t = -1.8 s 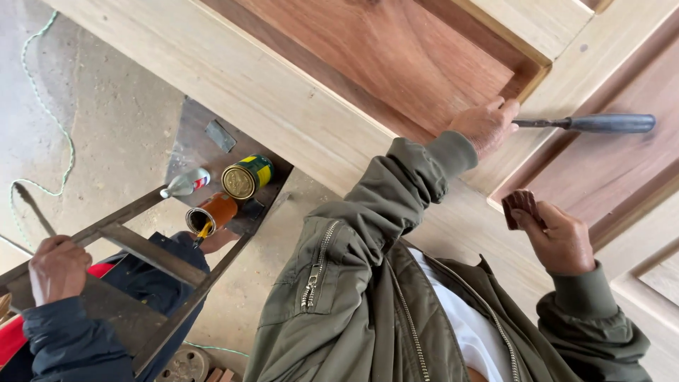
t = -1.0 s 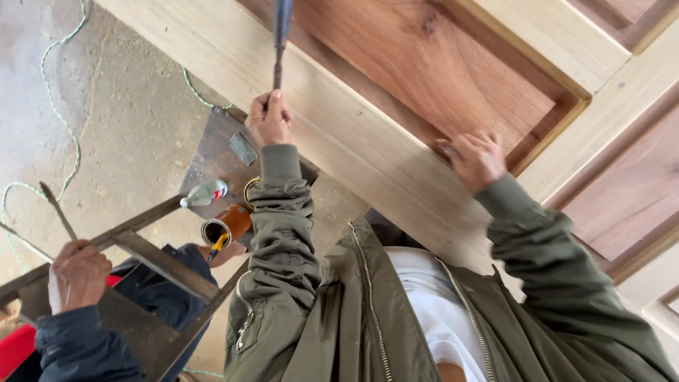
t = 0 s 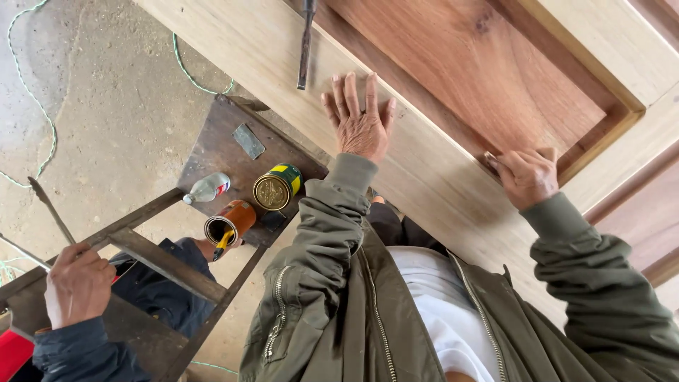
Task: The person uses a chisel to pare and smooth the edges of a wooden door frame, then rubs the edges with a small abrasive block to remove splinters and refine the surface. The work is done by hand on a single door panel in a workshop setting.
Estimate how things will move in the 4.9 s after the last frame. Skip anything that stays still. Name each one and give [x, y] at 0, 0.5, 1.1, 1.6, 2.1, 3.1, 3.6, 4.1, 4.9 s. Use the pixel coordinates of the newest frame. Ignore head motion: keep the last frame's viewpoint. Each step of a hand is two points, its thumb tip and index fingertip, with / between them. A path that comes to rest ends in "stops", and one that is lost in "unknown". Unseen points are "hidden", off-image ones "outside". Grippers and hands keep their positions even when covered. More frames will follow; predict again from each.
folded maroon sandpaper: [491, 162] [502, 170] [505, 176] [486, 159] [481, 156] [456, 134] [521, 185] [515, 182] [512, 168]
left hand: [393, 100]/[371, 74] [395, 114]/[374, 87] [422, 134]/[399, 109] [422, 132]/[399, 108] [422, 132]/[398, 107] [422, 131]/[396, 105] [422, 129]/[401, 106] [421, 130]/[396, 104] [398, 90]/[403, 85]
right hand: [491, 157]/[501, 171] [505, 161]/[500, 164] [540, 173]/[502, 166] [520, 155]/[482, 151] [514, 149]/[476, 145] [479, 128]/[453, 126] [531, 171]/[518, 176] [520, 168]/[510, 173] [539, 173]/[508, 167]

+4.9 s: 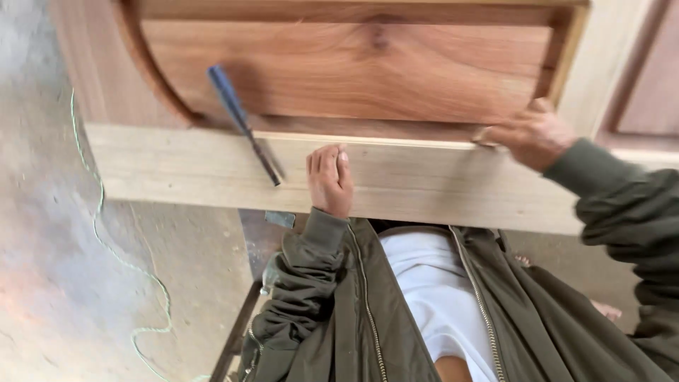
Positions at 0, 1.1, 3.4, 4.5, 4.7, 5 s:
folded maroon sandpaper: [485, 140] [459, 139] hidden [526, 146] [483, 146] [513, 142]
left hand: [341, 155]/[343, 147] [464, 139]/[464, 137] [481, 141]/[497, 142] [505, 127]/[526, 143] [486, 136]/[498, 144] [500, 134]/[511, 142]
right hand: [512, 130]/[480, 141] [570, 198]/[603, 189] [553, 196]/[597, 189] [565, 200]/[597, 187] stops

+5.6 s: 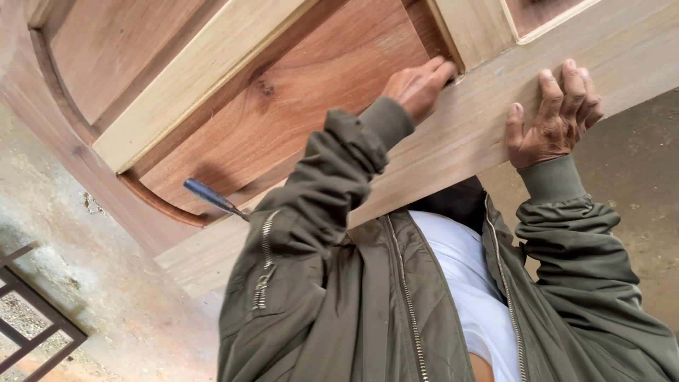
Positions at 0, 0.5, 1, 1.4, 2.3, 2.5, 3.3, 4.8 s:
blue-handled chisel: [220, 201] [220, 201] [220, 201] [220, 201] [220, 201] [220, 201] [220, 201] outside
folded maroon sandpaper: [451, 76] [454, 75] [449, 75] [424, 78] [449, 64] [429, 84] [344, 102] [344, 102]
left hand: [422, 79]/[443, 79] [426, 78]/[450, 75] [420, 78]/[435, 78] [400, 87]/[418, 77] [438, 63]/[445, 62] [420, 89]/[426, 90] [245, 146]/[217, 130] [454, 73]/[451, 80]
right hand: [517, 106]/[543, 72] [518, 105]/[544, 72] [516, 109]/[539, 77] [520, 110]/[542, 79] [521, 110]/[546, 78] [522, 109]/[544, 77] [445, 109]/[445, 96] outside

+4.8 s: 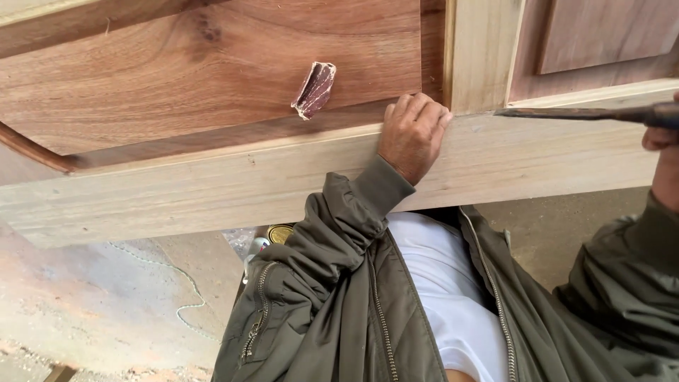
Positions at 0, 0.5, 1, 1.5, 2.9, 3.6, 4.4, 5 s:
blue-handled chisel: [621, 115] [535, 36] [501, 25] [498, 27] [508, 26] [526, 51] [543, 47] [549, 65]
left hand: [447, 114]/[440, 119] [436, 128]/[430, 111] [478, 167]/[454, 123] [481, 159]/[451, 115] [482, 165]/[449, 120] [461, 172]/[434, 130] [401, 99]/[401, 100] [410, 120]/[411, 116]
right hand: outside/[677, 114] outside outside outside outside outside/[563, 1] outside [606, 12]/[581, 17]

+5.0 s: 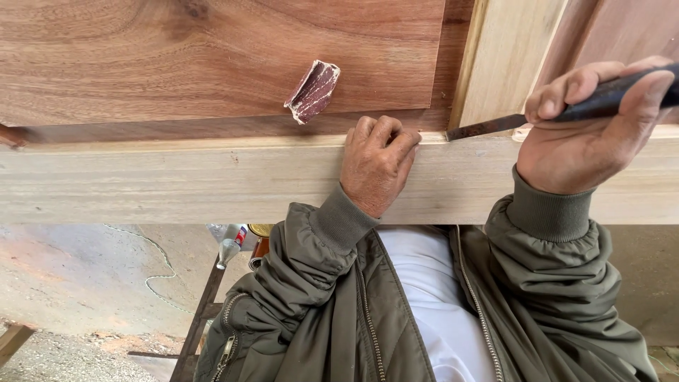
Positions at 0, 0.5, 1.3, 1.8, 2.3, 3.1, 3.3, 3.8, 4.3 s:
blue-handled chisel: [571, 109] [565, 129] [563, 103] [518, 75] [521, 81] [553, 88] [562, 97] [561, 108] [626, 122]
left hand: [416, 145]/[417, 141] [416, 143]/[416, 140] [416, 152]/[432, 135] [412, 147]/[435, 139] [418, 152]/[437, 140] [421, 155]/[427, 133] [423, 155]/[426, 132] [417, 154]/[417, 134] [437, 149]/[436, 135]
right hand: [658, 84]/[623, 76] [648, 120]/[606, 107] [662, 83]/[619, 59] [544, 59]/[534, 26] [540, 66]/[534, 41] [646, 53]/[597, 43] [653, 76]/[609, 58] [647, 100]/[596, 84] outside/[677, 126]

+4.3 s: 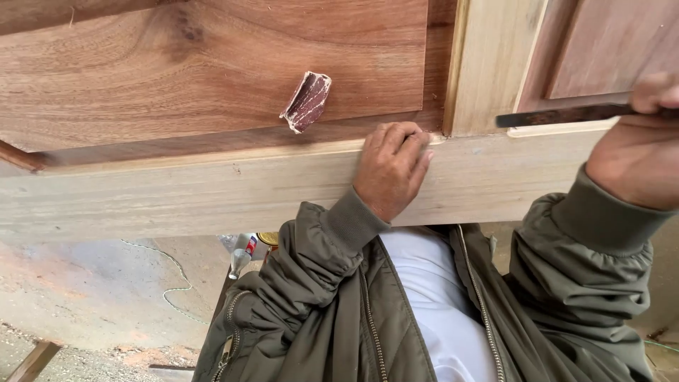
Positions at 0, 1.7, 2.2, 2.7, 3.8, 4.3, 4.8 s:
blue-handled chisel: [621, 111] hidden outside [653, 64] hidden hidden hidden
folded maroon sandpaper: [306, 102] [306, 102] [306, 102] [382, 117] [448, 148] [414, 156] [438, 107]
left hand: [432, 150]/[430, 136] [449, 154]/[449, 138] [388, 118]/[383, 103] [377, 131]/[381, 110] [432, 155]/[440, 145] [420, 163]/[425, 153] [429, 127]/[432, 107]

